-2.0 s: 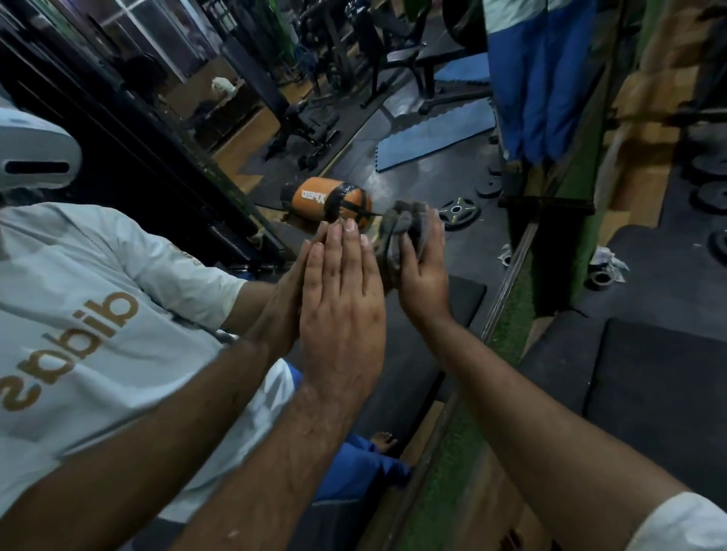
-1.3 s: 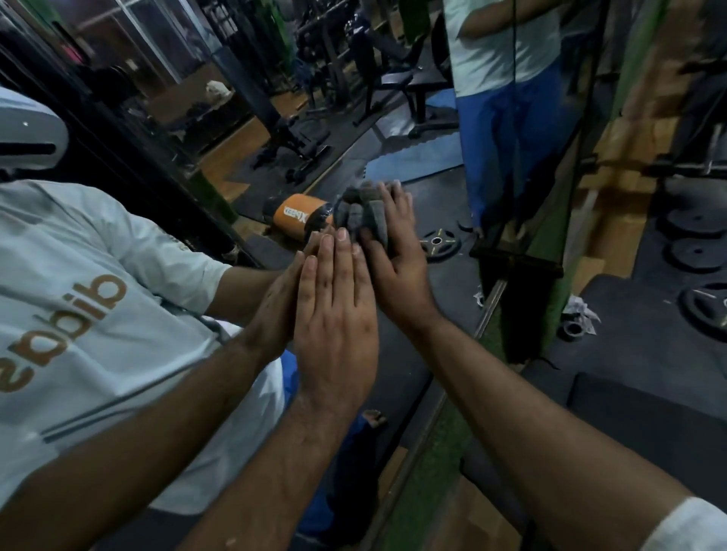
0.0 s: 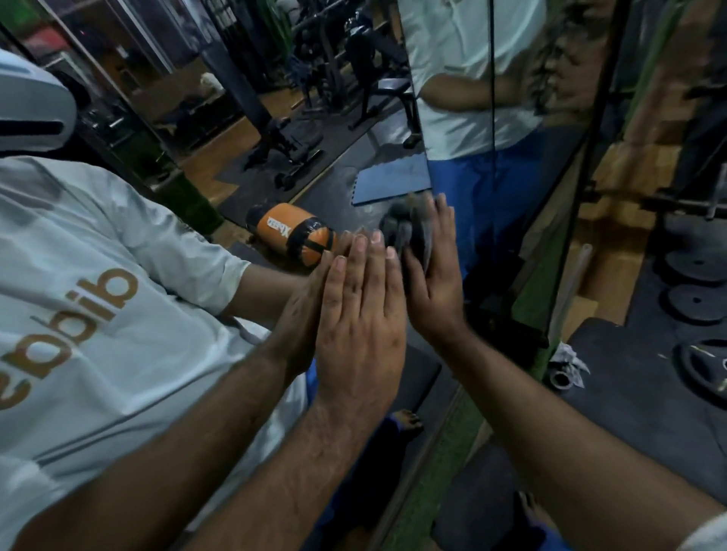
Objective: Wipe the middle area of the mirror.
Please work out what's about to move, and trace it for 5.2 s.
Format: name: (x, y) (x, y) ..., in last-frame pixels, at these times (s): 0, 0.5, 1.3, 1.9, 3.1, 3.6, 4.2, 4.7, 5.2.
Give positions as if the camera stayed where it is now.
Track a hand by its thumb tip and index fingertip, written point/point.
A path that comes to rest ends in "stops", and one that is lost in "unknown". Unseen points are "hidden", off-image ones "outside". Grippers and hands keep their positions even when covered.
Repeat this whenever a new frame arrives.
folded gray cleaning cloth: (413, 231) (468, 199) (481, 256) (466, 275) (422, 332) (417, 336) (365, 319) (335, 376) (299, 454)
left hand: (385, 294)/(386, 237) (435, 251)/(436, 197) (455, 286)/(456, 244) (437, 313)/(437, 269) (365, 395)/(363, 341) (362, 394)/(363, 342) (307, 471)/(299, 405) (277, 492)/(279, 431) outside
right hand: (410, 242)/(436, 198) (465, 201)/(471, 187) (480, 261)/(478, 262) (463, 258)/(472, 262) (417, 326)/(431, 310) (416, 332)/(433, 325) (358, 315)/(391, 284) (325, 394)/(352, 351) (290, 465)/(320, 422)

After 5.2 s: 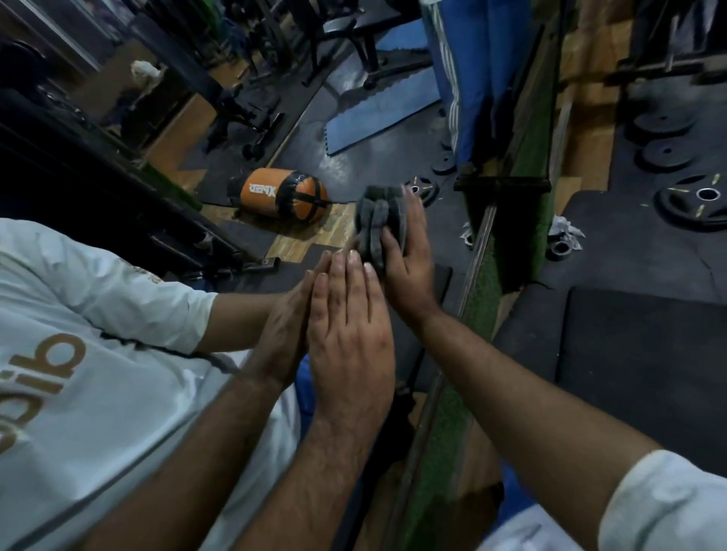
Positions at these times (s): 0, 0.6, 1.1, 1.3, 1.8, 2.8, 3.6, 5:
folded gray cleaning cloth: (389, 222) (397, 299) (366, 330) (322, 345) (268, 401) outside outside outside
left hand: (373, 313)/(357, 256) (344, 373)/(323, 313) (309, 434)/(306, 370) (291, 465)/(284, 407) outside/(213, 495) outside outside outside
right hand: (384, 229)/(400, 193) (392, 293)/(409, 276) (349, 329)/(371, 299) (315, 362)/(327, 312) (262, 423)/(288, 356) outside/(275, 527) outside outside

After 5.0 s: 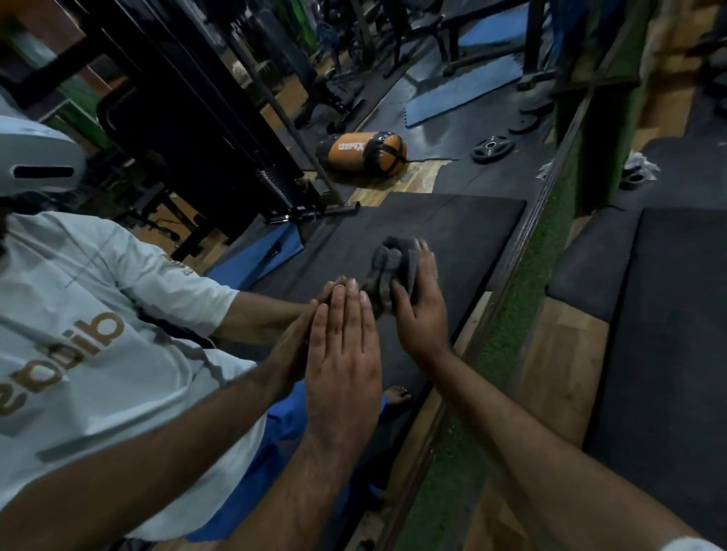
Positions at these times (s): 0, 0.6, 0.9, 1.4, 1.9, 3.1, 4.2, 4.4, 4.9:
folded gray cleaning cloth: (399, 268) (387, 335) (333, 346) (323, 402) (311, 487) outside outside outside outside
left hand: (382, 358)/(353, 286) (325, 410)/(302, 352) (306, 446)/(284, 393) (279, 516)/(258, 460) outside outside outside outside outside
right hand: (396, 279)/(418, 243) (382, 329)/(404, 312) (323, 367)/(349, 318) (309, 422)/(345, 372) (296, 489)/(328, 443) outside outside outside outside

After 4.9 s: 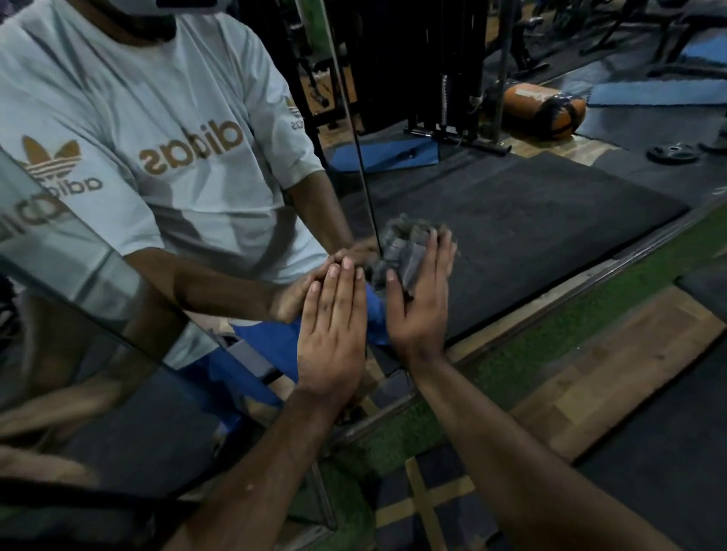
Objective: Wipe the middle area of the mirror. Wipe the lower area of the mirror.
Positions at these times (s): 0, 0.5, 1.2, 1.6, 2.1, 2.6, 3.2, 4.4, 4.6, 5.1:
folded gray cleaning cloth: (407, 255) (397, 299) (336, 296) (330, 303) (296, 317) (257, 345) (257, 362) (324, 363) (337, 365) (353, 356)
left hand: (349, 306)/(349, 270) (315, 341)/(311, 301) (302, 372)/(287, 330) (309, 373)/(274, 348) (317, 382)/(266, 374) (324, 390)/(253, 404) (320, 398)/(275, 413) (315, 427)/(281, 415) (314, 417)/(296, 401) (315, 397)/(310, 368)
right hand: (395, 268)/(437, 238) (384, 298)/(428, 283) (318, 317)/(325, 275) (331, 329)/(298, 315) (295, 348)/(259, 346) (266, 394)/(251, 390) (265, 408)/(253, 407) (325, 400)/(316, 393) (339, 399)/(331, 396) (356, 383)/(334, 369)

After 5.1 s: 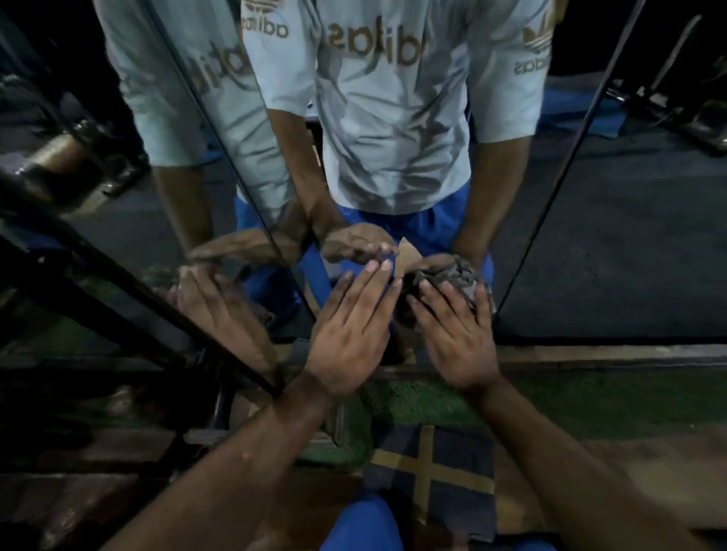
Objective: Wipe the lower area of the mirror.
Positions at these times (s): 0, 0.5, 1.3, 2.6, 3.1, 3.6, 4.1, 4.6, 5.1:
folded gray cleaning cloth: (443, 286) (475, 285) (527, 312) outside outside outside outside outside outside
left hand: (381, 308)/(390, 273) (407, 292)/(425, 258) (505, 278)/(541, 246) outside outside outside outside outside outside
right hand: (431, 318)/(415, 289) (449, 285)/(501, 283) (551, 306)/(565, 314) outside outside outside outside outside outside

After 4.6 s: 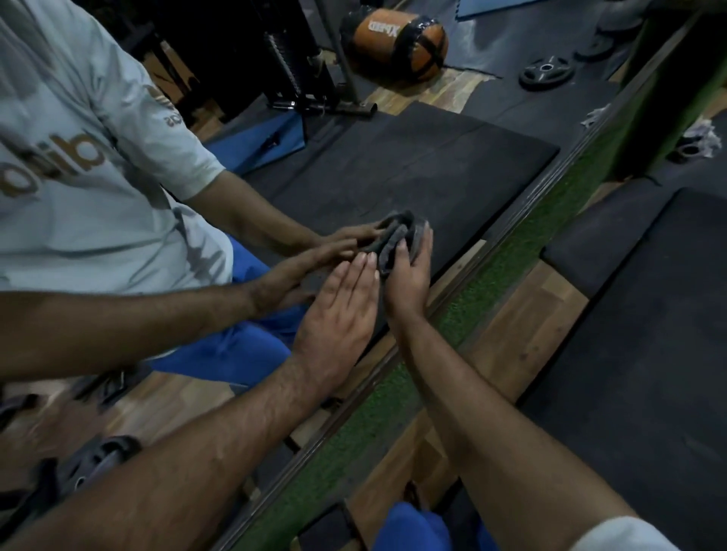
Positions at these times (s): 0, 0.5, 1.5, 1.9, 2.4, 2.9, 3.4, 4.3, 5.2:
folded gray cleaning cloth: (403, 242) (440, 210) (496, 185) (526, 127) (556, 115) (590, 63) outside outside outside
left hand: (365, 304)/(371, 262) (403, 241)/(410, 184) (504, 161)/(509, 115) (536, 121)/(539, 78) (573, 91)/(578, 48) (624, 27)/(612, 0) (653, 12)/outside outside outside
right hand: (401, 241)/(423, 225) (443, 204)/(460, 195) (500, 168)/(502, 167) (529, 120)/(536, 113) (557, 104)/(556, 102) (591, 57)/(592, 51) outside outside outside

